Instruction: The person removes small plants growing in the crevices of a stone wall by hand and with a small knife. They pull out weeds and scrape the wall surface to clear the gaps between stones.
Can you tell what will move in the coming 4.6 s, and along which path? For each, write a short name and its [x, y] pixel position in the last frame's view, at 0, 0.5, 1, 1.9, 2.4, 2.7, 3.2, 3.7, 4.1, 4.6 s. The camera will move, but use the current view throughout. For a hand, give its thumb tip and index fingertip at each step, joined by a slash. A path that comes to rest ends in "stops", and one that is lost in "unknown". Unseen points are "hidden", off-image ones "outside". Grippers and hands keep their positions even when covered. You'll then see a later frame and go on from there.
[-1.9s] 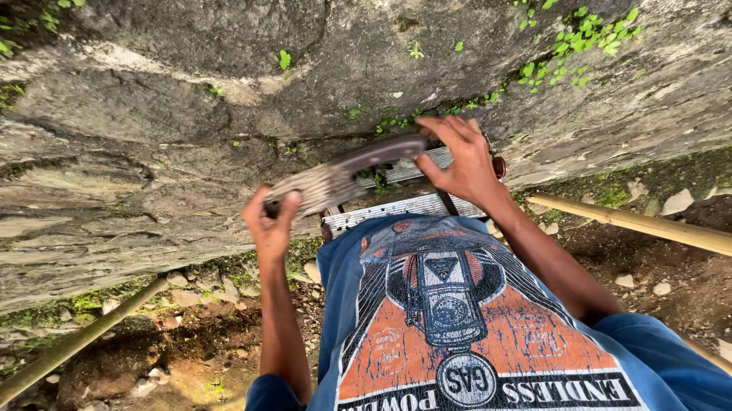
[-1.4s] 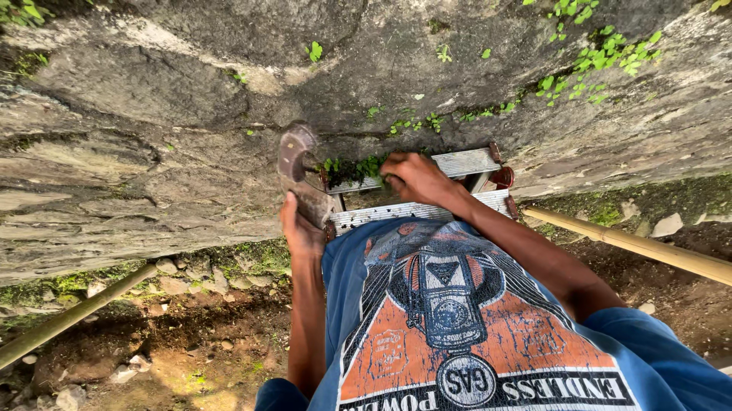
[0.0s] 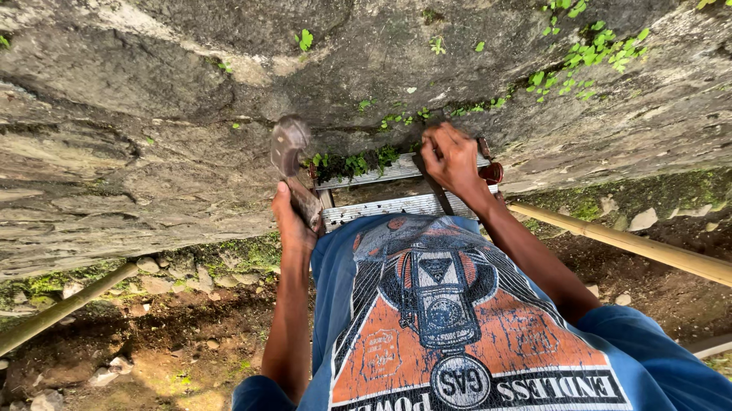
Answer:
right hand: [428, 136]/[426, 135] [424, 124]/[426, 124] [420, 118]/[426, 119] [403, 124]/[410, 126] [394, 133]/[404, 127] [397, 127]/[399, 128] [398, 122]/[405, 124] [410, 126]/[405, 128] [387, 123]/[390, 132] [395, 122]/[404, 125]

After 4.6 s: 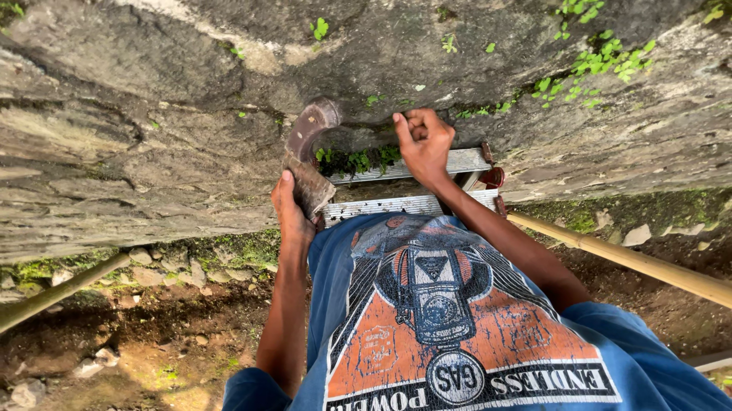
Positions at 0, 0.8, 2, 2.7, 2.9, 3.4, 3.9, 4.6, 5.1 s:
clump of round-leaved green weeds: [613, 57] [613, 57] [613, 57] [613, 57] [613, 57] [613, 57] [613, 57] [613, 70] [624, 79]
right hand: [399, 119]/[408, 122] [479, 126]/[494, 126] [430, 137]/[443, 132] [501, 115]/[510, 123] [503, 110]/[507, 116] [524, 114]/[523, 118] [554, 86]/[553, 87] [593, 82]/[600, 83] [624, 93]/[636, 96]

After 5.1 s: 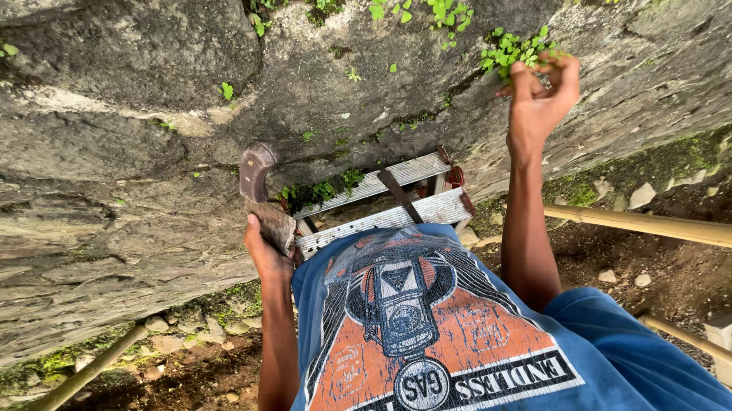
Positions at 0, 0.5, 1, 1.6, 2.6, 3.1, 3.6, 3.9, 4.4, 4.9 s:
knife with curved brown handle in a wooden sheath: [263, 207] [262, 209] [265, 206] [267, 200] [268, 197] stops
clump of round-leaved green weeds: [526, 51] [580, 66] [553, 49] hidden hidden hidden hidden hidden hidden hidden
left hand: [250, 217]/[271, 213] [249, 217]/[270, 211] [250, 215]/[269, 208] [255, 210]/[275, 205] [258, 207]/[276, 201] [262, 204]/[276, 197] [263, 204]/[279, 200] [265, 203]/[281, 198] [264, 204]/[278, 198] [259, 204]/[276, 197]
right hand: [526, 64]/[537, 64] [566, 49]/[566, 51] [543, 37]/[541, 42] [559, 37]/[568, 40] [558, 36]/[563, 39] [560, 39]/[559, 44] [569, 44]/[570, 49] [568, 57]/[578, 48] [553, 37]/[555, 41] [514, 72]/[523, 60]

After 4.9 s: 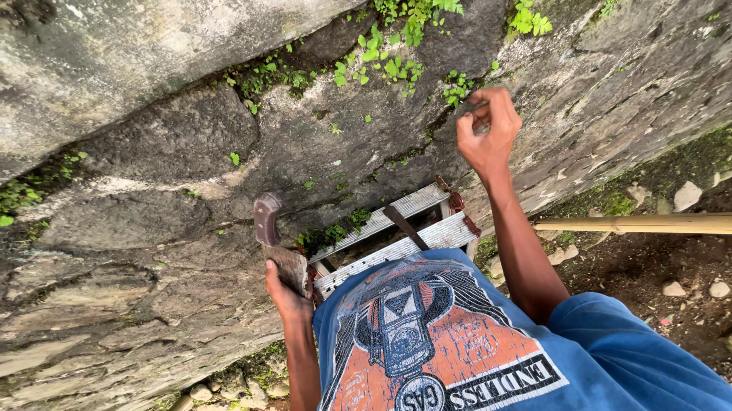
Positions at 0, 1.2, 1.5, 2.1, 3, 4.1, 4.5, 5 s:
right hand: [468, 112]/[473, 102] [450, 80]/[452, 86] [470, 82]/[468, 91] [448, 82]/[446, 76] [463, 84]/[461, 88] [442, 79]/[451, 79] [426, 91]/[434, 94] [407, 84]/[406, 82]

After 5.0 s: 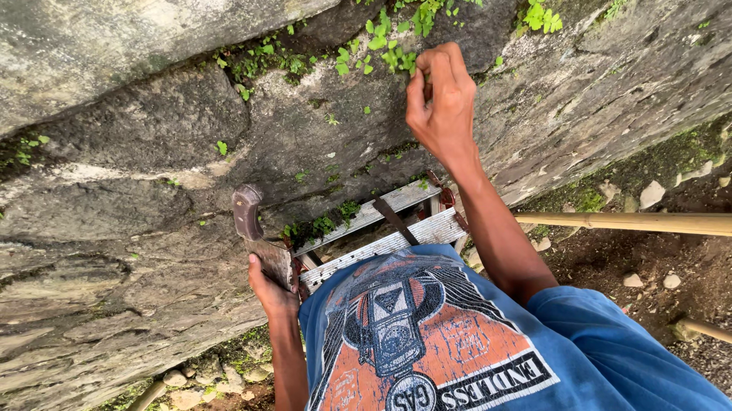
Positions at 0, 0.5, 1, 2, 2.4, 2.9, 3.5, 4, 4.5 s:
knife with curved brown handle in a wooden sheath: [261, 243] [260, 245] [258, 247] [259, 247] [259, 247] [285, 239] [264, 243] [274, 240] [272, 239]
green fern sprig: [431, 13] [431, 13] [431, 13] [431, 13] [431, 13] [431, 13] outside [465, 42] [454, 60]
right hand: [420, 72]/[420, 70] [429, 82]/[438, 86] [425, 78]/[427, 85] [423, 80]/[430, 78] [432, 71]/[432, 74] [431, 67]/[437, 67] outside [432, 34]/[462, 13] [480, 21]/[483, 25]

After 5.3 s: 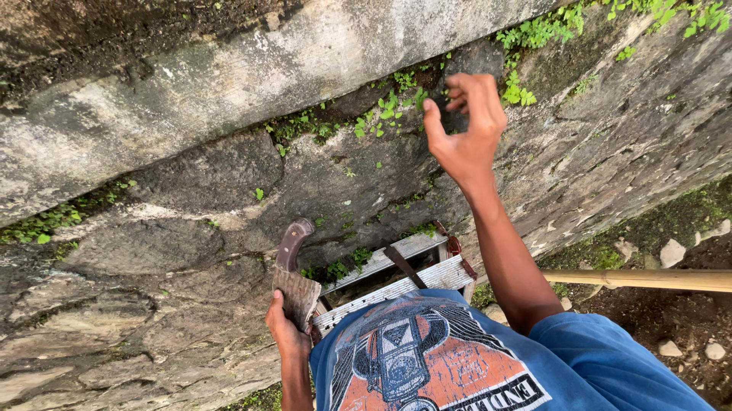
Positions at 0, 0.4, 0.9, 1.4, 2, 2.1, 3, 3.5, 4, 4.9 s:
small green leafy sprig: [389, 107] [389, 107] [389, 107] [389, 107] [389, 107] [389, 107] [389, 107] [402, 106] [419, 92] hidden
right hand: [438, 96]/[449, 89] [460, 94]/[468, 92] [442, 89]/[446, 87] [424, 93]/[427, 87] [415, 97]/[421, 85] [408, 101]/[415, 85] [401, 113]/[415, 92] [406, 103]/[407, 96] [425, 101]/[430, 100] [400, 96]/[403, 100]

